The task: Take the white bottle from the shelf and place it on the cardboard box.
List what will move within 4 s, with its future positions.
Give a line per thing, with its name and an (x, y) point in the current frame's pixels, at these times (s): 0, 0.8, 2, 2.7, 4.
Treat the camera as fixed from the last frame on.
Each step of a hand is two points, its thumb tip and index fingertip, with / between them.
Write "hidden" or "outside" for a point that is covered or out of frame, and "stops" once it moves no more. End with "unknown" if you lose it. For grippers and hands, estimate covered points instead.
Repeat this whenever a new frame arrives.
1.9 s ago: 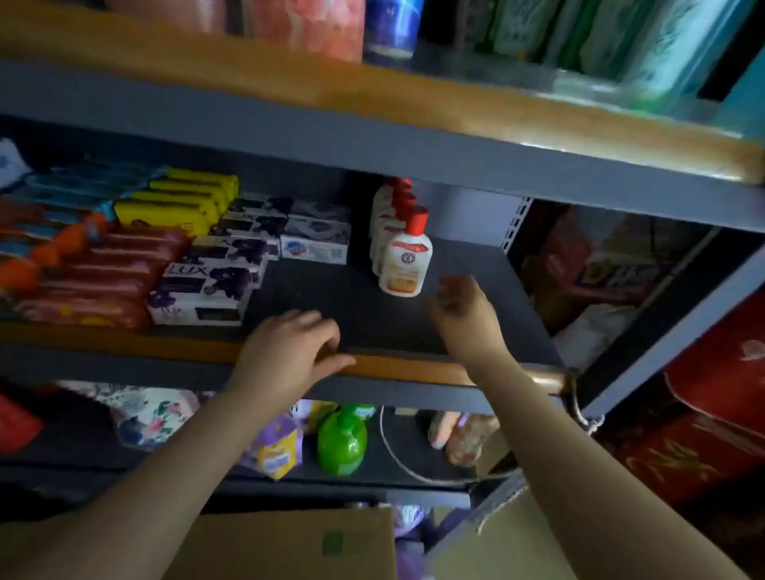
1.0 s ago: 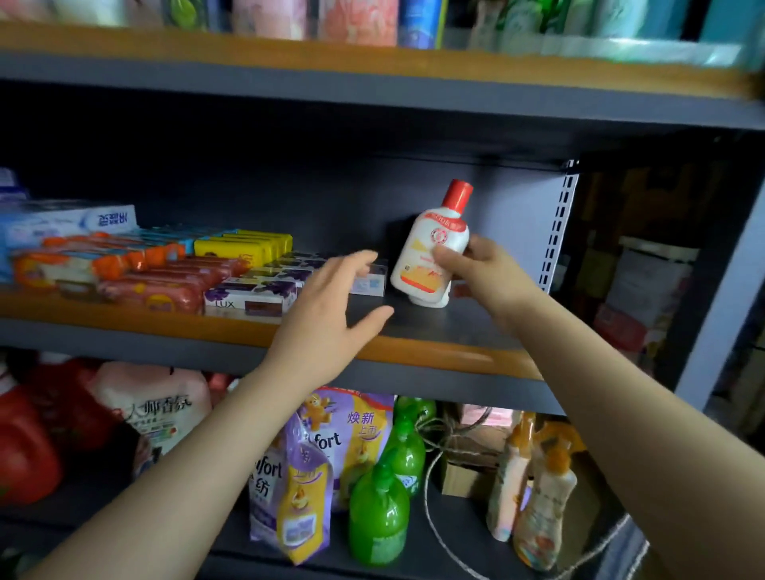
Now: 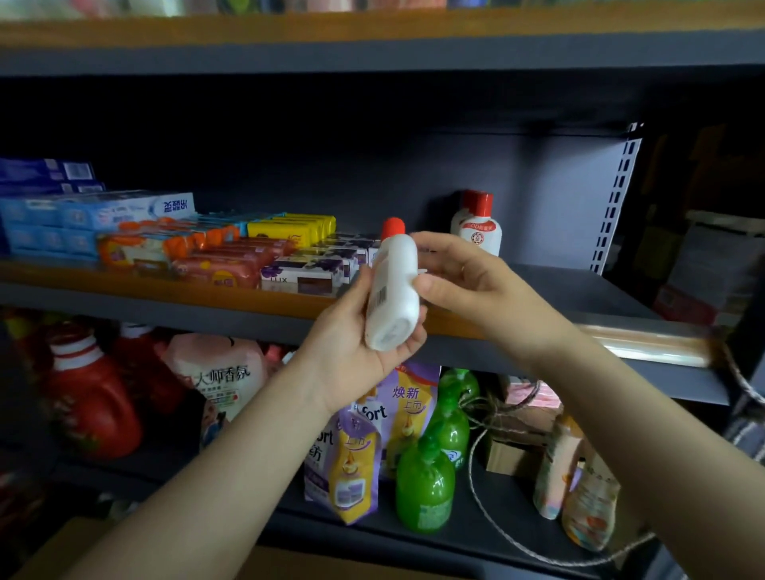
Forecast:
white bottle with red cap: (392, 291) (385, 278) outside outside (378, 577)
white bottle with red cap: (479, 232) (474, 246) outside outside outside
left hand: (377, 261)/(418, 274) (398, 271)/(383, 249) outside/(332, 549) outside/(363, 563) outside/(392, 545)
right hand: (404, 281)/(399, 244) (476, 235)/(498, 220) (410, 540)/(398, 551) outside/(408, 555) outside/(416, 574)

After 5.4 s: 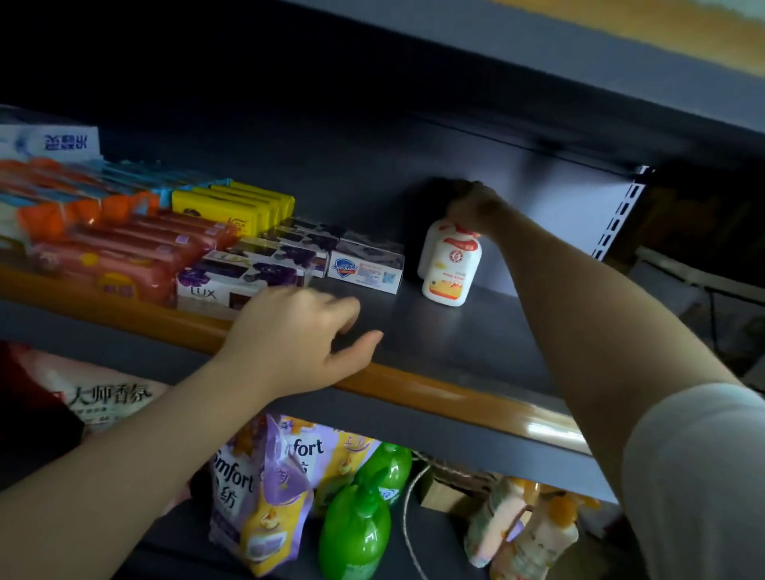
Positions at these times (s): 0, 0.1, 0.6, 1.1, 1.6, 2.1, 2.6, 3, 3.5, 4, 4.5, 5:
white bottle with red cap: (452, 265) (453, 266) (460, 297) outside outside outside outside outside outside outside outside outside
white bottle with red cap: (430, 251) (432, 253) (436, 271) outside outside outside outside outside outside outside outside outside
white bottle with red cap: hidden hidden (420, 245) (215, 502) outside outside outside outside outside outside outside outside
left hand: (372, 327)/(332, 334) (369, 322)/(331, 334) (371, 316)/(351, 294) outside/(311, 418) outside outside outside outside outside outside outside outside
right hand: (443, 207)/(446, 204) (442, 210)/(446, 199) (448, 217)/(449, 194) (280, 447)/(284, 364) outside outside outside outside outside outside outside outside

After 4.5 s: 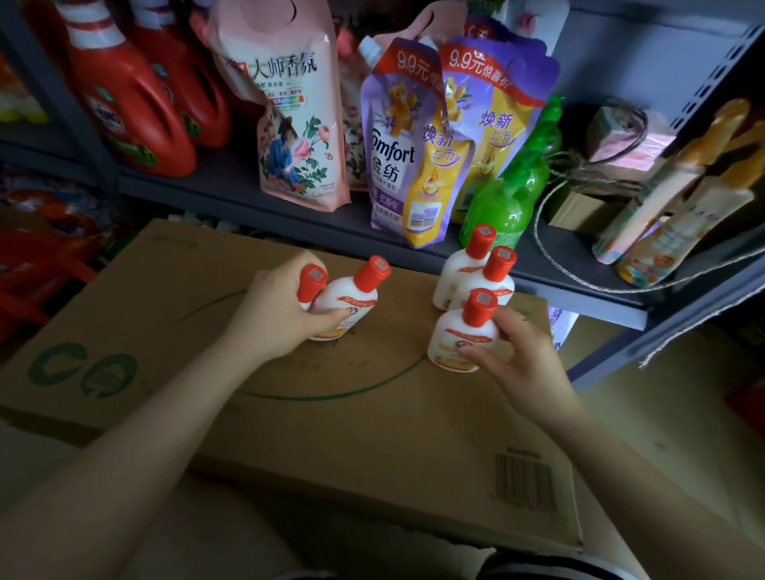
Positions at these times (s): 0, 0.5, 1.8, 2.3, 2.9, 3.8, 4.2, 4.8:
white bottle with red cap: (464, 336) (478, 327) stops
white bottle with red cap: (347, 303) (387, 326) (375, 299) (376, 309) (489, 377) (502, 373) stops
white bottle with red cap: (307, 291) (336, 314) (293, 312) (292, 310) (357, 348) (515, 221) (510, 210) (443, 269)
left hand: (346, 313)/(324, 287) (382, 339)/(354, 305) (312, 319)/(301, 279) (312, 316)/(302, 282) (369, 366)/(365, 321) (427, 242)/(427, 187) (394, 250)/(409, 232) (355, 283)/(367, 276)
right hand: (456, 345)/(462, 314) (394, 345)/(418, 281) (385, 261)/(346, 269) (358, 282)/(360, 290) (467, 388)/(478, 344) (482, 235)/(505, 186) (489, 203)/(496, 197) (419, 271)/(411, 234)

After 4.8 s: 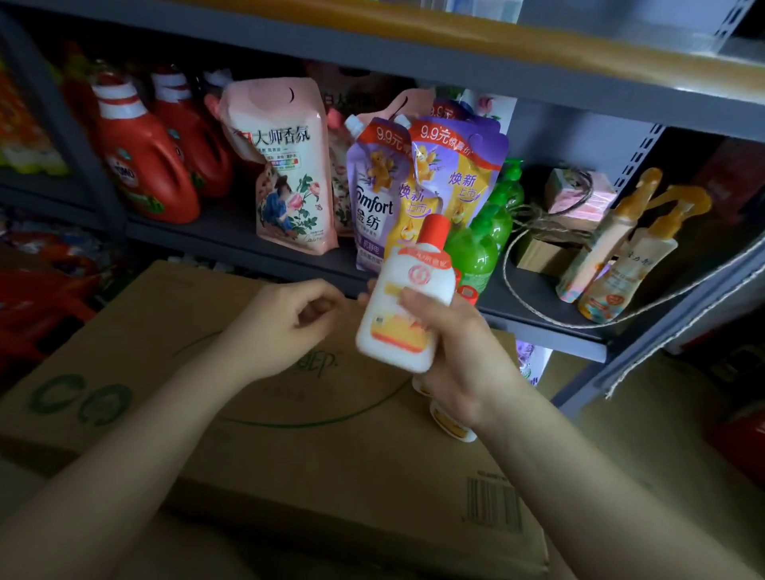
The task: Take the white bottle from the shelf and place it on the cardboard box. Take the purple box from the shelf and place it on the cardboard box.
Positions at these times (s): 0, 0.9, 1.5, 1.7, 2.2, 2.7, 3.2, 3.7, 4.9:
white bottle with red cap: (408, 301) (434, 416) stops
pale purple Safeguard soap box: (483, 8) (483, 8) (483, 8) (483, 8) (472, 17) outside outside outside (345, 258)
left hand: (339, 315)/(349, 309) (383, 325)/(392, 322) (477, 30)/outside (440, 73)/(443, 7) (451, 43)/(433, 45) outside outside outside (349, 234)/(326, 232)
right hand: (388, 303)/(383, 273) (461, 337)/(463, 323) outside outside (480, 17)/(492, 9) (509, 13)/outside outside outside (438, 134)/(441, 143)

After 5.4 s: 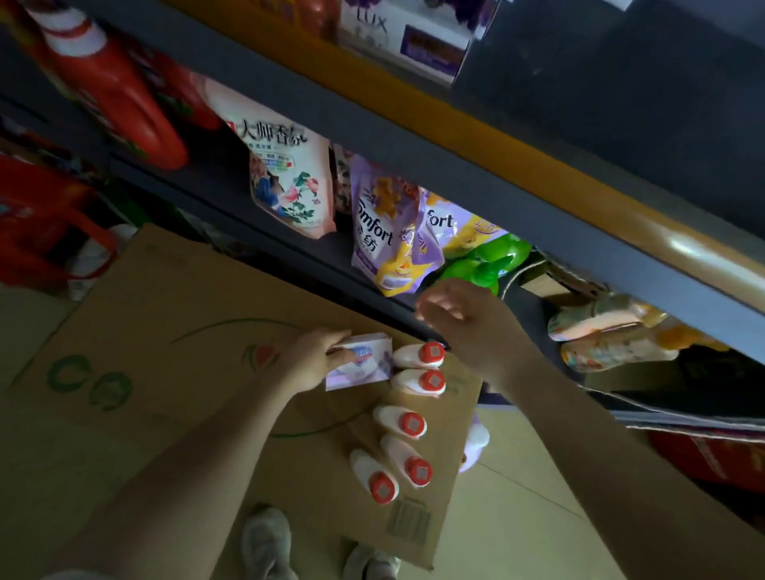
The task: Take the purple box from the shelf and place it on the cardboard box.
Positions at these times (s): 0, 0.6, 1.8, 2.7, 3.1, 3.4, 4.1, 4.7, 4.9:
pale purple Safeguard soap box: outside outside outside (359, 410) (336, 396) (335, 377) (350, 337) (373, 343) (373, 343)
left hand: (353, 352)/(346, 328) (473, 129)/(471, 91) (510, 116)/(492, 90) (305, 342)/(320, 303) (330, 408)/(383, 430) (305, 346)/(319, 361) (340, 343)/(333, 333) (365, 276)/(367, 244) (511, 124)/(509, 70)
right hand: (420, 305)/(413, 309) (665, 43)/(670, 35) outside (431, 458)/(454, 368) (415, 344)/(400, 340) (429, 335)/(401, 370) (439, 320)/(425, 320) (553, 182)/(545, 183) (611, 65)/(612, 61)

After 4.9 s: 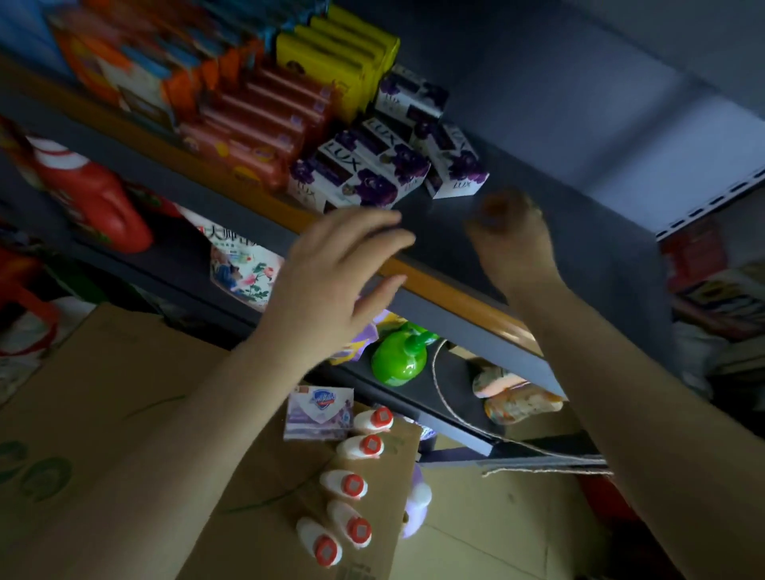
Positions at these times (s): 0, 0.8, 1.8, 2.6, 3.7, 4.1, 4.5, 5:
purple and white LUX soap box: (451, 159) (489, 194) (353, 443) (415, 428) (290, 469) (286, 456) stops
purple and white LUX soap box: (387, 154) (387, 154) (387, 154) (387, 154) (387, 154) (387, 154) (424, 168) (454, 189)
left hand: (400, 271)/(399, 237) (384, 243)/(356, 217) (326, 461)/(339, 355) (377, 389)/(403, 418) (293, 458)/(284, 444) (280, 403)/(289, 389) (387, 205)/(373, 173) (409, 187)/(387, 155)
right hand: (470, 220)/(471, 217) (481, 226)/(535, 179) (355, 465)/(381, 397) (458, 378)/(462, 385) (351, 378)/(344, 382) (389, 312)/(378, 315) (419, 180)/(436, 168) (441, 238)/(484, 203)

